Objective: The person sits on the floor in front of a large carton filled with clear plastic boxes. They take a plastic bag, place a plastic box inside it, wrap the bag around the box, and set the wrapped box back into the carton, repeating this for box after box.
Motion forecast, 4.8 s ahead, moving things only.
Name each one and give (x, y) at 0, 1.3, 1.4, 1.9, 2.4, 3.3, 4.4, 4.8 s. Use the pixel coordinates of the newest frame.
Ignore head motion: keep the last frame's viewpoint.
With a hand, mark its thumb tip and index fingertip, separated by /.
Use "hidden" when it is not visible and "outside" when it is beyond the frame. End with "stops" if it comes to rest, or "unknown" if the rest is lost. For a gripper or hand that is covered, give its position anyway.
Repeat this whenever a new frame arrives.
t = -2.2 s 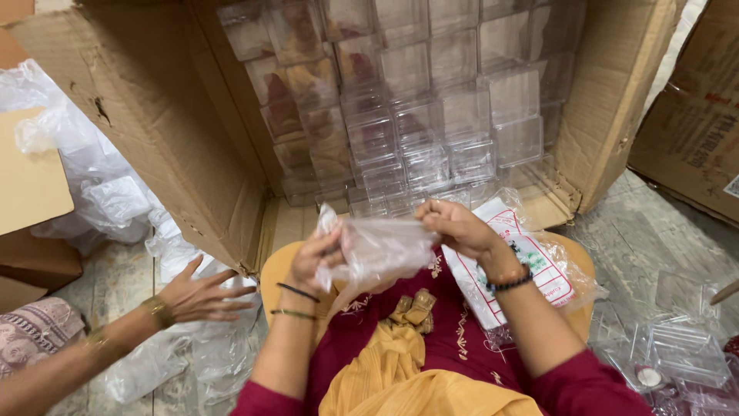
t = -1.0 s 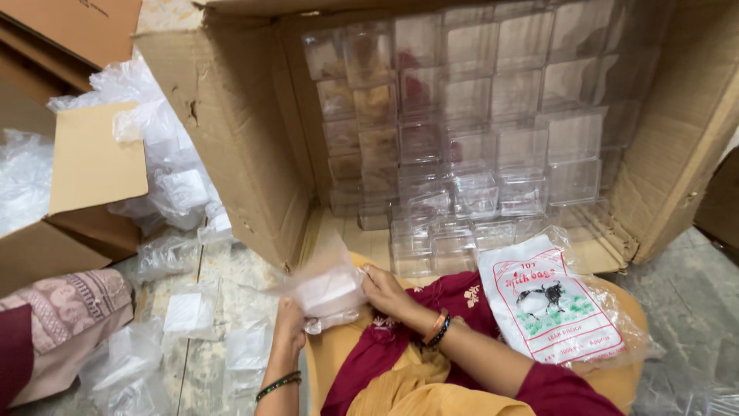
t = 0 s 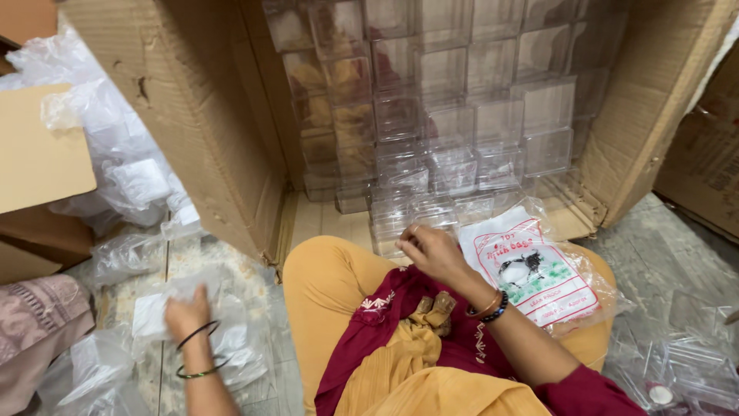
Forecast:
thin clear plastic bag: (187, 300) (209, 305) (209, 305) (209, 305) (209, 305) (209, 305) hidden hidden
clear plastic box: (187, 300) (203, 300) (203, 300) (203, 300) (203, 300) (203, 300) hidden hidden
thin clear plastic bag: hidden (443, 300) (454, 313) (412, 201) (339, 310) (231, 323) (288, 378) (288, 378)
clear plastic box: hidden hidden hidden (410, 195) (332, 295) (226, 315) (261, 377) (261, 377)
clear plastic box: hidden hidden hidden hidden hidden hidden (441, 334) (440, 311)
left hand: (214, 276)/(192, 290) (387, 261)/(389, 270) (371, 277)/(378, 282) (380, 164)/(383, 162) (293, 279)/(296, 276) (202, 305)/(221, 327) (381, 266)/(371, 254) (424, 268)/(417, 256)
right hand: (396, 243)/(402, 239) (433, 236)/(430, 244) (440, 247)/(434, 247) (419, 165)/(423, 176) (352, 269)/(349, 279) (500, 253)/(507, 255) (508, 284)/(514, 279) (505, 275)/(507, 272)

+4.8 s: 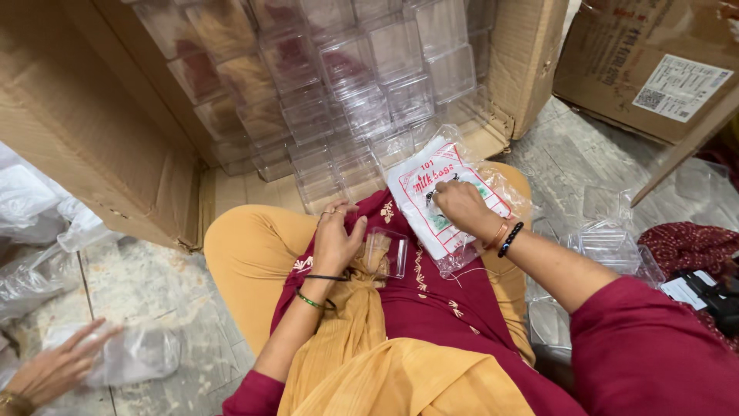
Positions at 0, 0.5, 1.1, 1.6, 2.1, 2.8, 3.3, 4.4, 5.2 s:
printed packet of milk bags: (442, 199) (448, 201) (450, 198) (453, 203) (465, 191) (458, 201) stops
bunch of translucent white plastic bags: hidden hidden hidden (458, 180) (433, 233) (378, 192) (352, 184) (266, 249) (260, 231)
left hand: (363, 218)/(354, 208) (418, 204)/(419, 207) (416, 208)/(421, 206) (420, 201)/(427, 203) (446, 202)/(461, 202) (332, 200)/(365, 189) (337, 210)/(312, 188) (180, 292)/(217, 266) (214, 240)/(222, 227)
right hand: (443, 207)/(444, 204) (459, 194)/(462, 189) (450, 199)/(450, 192) (477, 183)/(473, 177) (456, 229)/(437, 215) (419, 162)/(405, 152) (373, 166)/(361, 161) (270, 292)/(246, 258) (278, 278)/(259, 245)

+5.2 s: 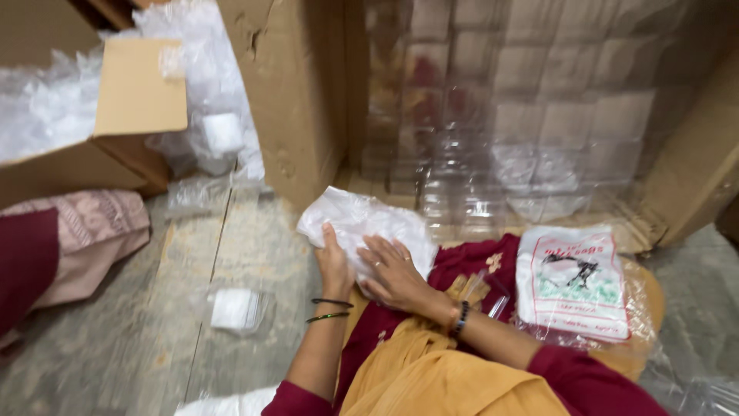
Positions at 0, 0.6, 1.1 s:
bunch of translucent white plastic bags: (367, 231) (429, 208) (444, 229)
left hand: (329, 223)/(336, 216) (428, 184)/(438, 187) (434, 194)/(441, 190)
right hand: (367, 277)/(364, 242) (437, 221)/(440, 217) (468, 204)/(458, 222)

